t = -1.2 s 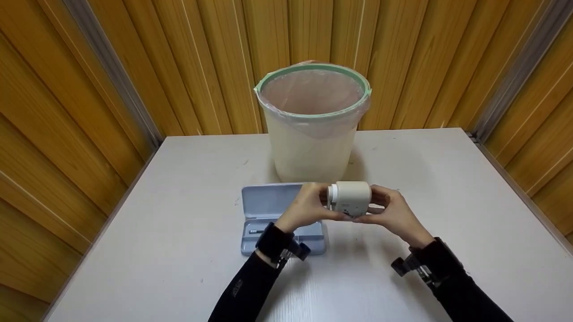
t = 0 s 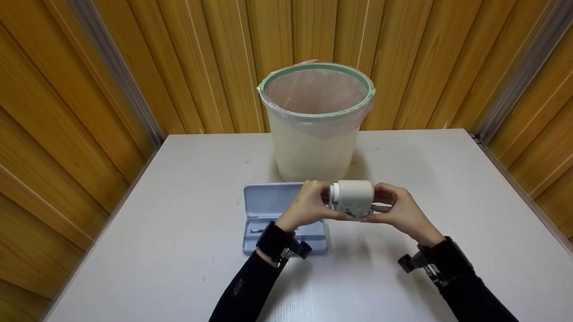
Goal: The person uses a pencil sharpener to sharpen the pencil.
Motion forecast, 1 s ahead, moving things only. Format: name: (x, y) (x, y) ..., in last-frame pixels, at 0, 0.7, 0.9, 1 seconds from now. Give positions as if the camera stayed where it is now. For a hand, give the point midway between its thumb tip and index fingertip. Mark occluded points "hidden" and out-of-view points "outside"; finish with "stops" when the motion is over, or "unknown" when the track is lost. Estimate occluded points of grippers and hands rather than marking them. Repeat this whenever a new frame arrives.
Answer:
white pencil sharpener: (353, 198) (341, 191) (342, 192) hidden
left hand: (353, 210) (344, 202) (344, 203) unknown
right hand: (367, 210) (389, 204) (393, 199) unknown

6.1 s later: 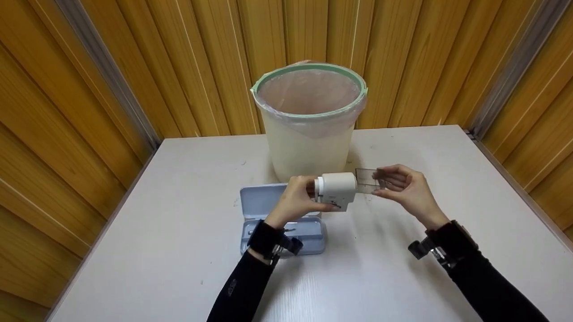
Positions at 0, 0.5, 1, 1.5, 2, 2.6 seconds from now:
white pencil sharpener: (337, 191) (339, 191) (342, 194) (346, 195) (348, 196) (352, 207)
clear plastic shavings drawer: (371, 181) (364, 198) (364, 201) (367, 204) (368, 204) (374, 211)
left hand: (339, 202) (339, 202) (345, 204) (349, 207) (352, 209) (349, 216)
right hand: (381, 184) (373, 201) (364, 203) (362, 207) (358, 205) (356, 214)

